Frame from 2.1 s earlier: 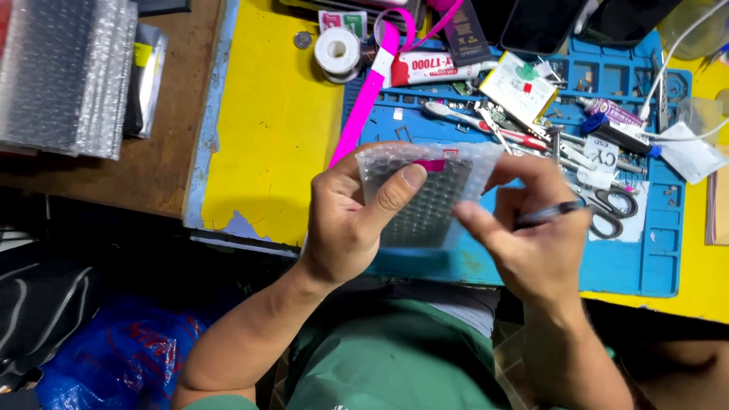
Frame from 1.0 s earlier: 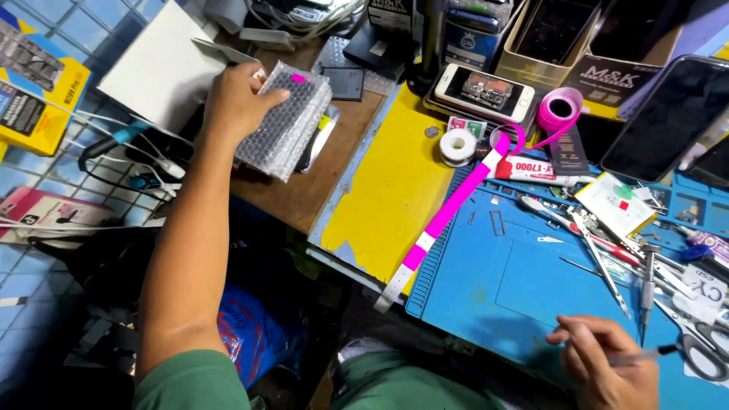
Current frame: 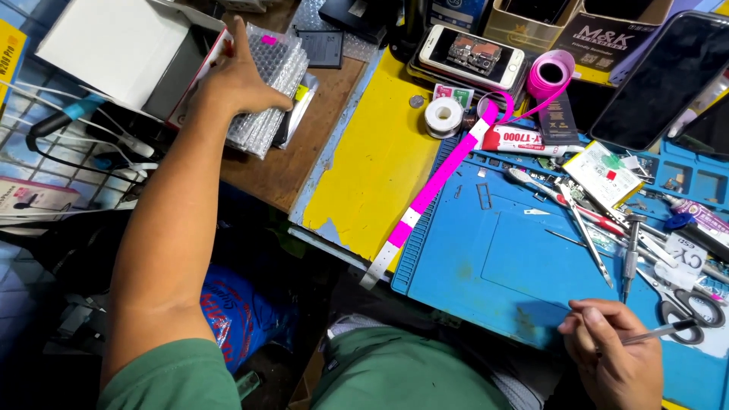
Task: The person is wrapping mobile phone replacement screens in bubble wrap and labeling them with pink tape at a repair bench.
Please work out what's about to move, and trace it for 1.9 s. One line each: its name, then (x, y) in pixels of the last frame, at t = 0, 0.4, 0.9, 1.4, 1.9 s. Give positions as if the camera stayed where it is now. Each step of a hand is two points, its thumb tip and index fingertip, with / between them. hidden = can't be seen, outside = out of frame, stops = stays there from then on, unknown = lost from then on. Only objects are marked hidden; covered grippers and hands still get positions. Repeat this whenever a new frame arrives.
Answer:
ballpoint pen: (657, 333) (660, 335) (684, 330) (543, 284) hidden
strip of pink labels: (439, 182) (439, 182) (439, 182) (473, 197) (499, 194)
left hand: (289, 106)/(234, 17) (291, 102)/(236, 18) (296, 78)/outside (478, 200)/(466, 203) (501, 174)/(492, 177)
right hand: (588, 309)/(572, 303) (591, 310)/(573, 300) (624, 314)/(603, 306) (525, 271)/(488, 247) (555, 294)/(541, 272)

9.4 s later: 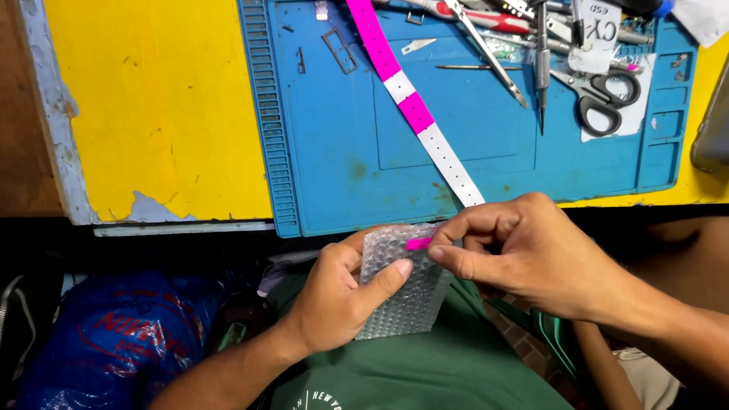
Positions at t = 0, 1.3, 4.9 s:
bubble-wrapped phone screen with pink label: (404, 281) (408, 259) hidden
right hand: (432, 253)/(436, 269) (427, 263)/(436, 269) outside

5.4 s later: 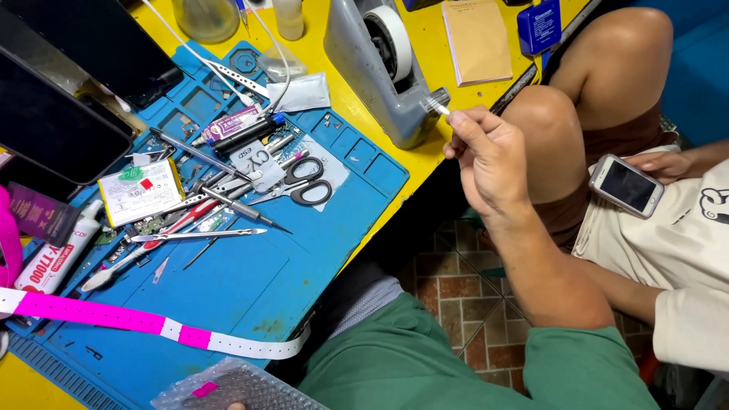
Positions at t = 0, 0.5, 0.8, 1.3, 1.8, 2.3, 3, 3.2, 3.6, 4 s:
bubble-wrapped phone screen with pink label: hidden hidden (281, 402) outside outside outside outside outside outside outside
right hand: (452, 116)/(449, 120) (441, 124)/(439, 122) (430, 163)/(435, 170) (275, 392)/(290, 392) (266, 397)/(279, 399) (269, 400)/(283, 400) outside outside/(246, 408) (255, 395)/(280, 377) outside/(260, 388)

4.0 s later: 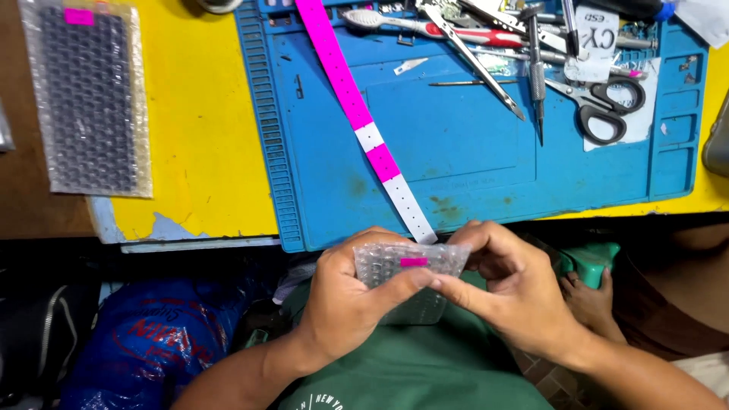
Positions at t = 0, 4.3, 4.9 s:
right hand: (434, 282)/(451, 264) outside outside

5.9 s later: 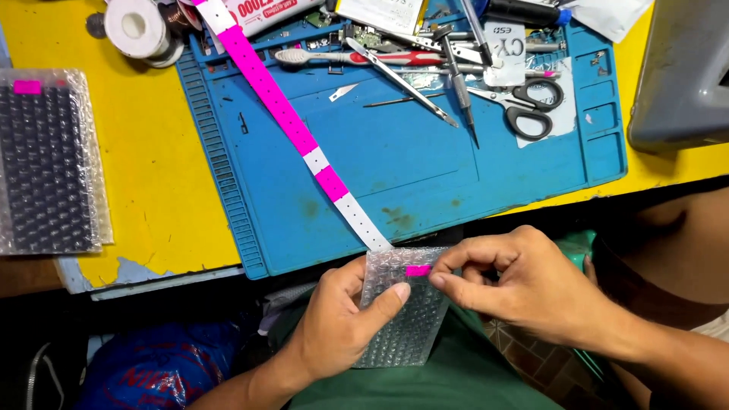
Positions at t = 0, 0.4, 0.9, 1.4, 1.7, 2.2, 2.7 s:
bubble-wrapped phone screen with pink label: (404, 307) (406, 300) (406, 303) (409, 285) (413, 275) (398, 291) (378, 268)
left hand: (405, 284)/(417, 261) (407, 286)/(418, 273) (409, 284)/(371, 313) (406, 288)/(420, 276) (402, 292)/(413, 265) (382, 281)/(403, 271) (339, 299)/(334, 238)
right hand: (434, 282)/(433, 292) (430, 282)/(434, 293) (428, 287)/(430, 299) (423, 296)/(462, 304) (420, 294)/(437, 292) (416, 293)/(445, 233) (394, 268)/(417, 271)

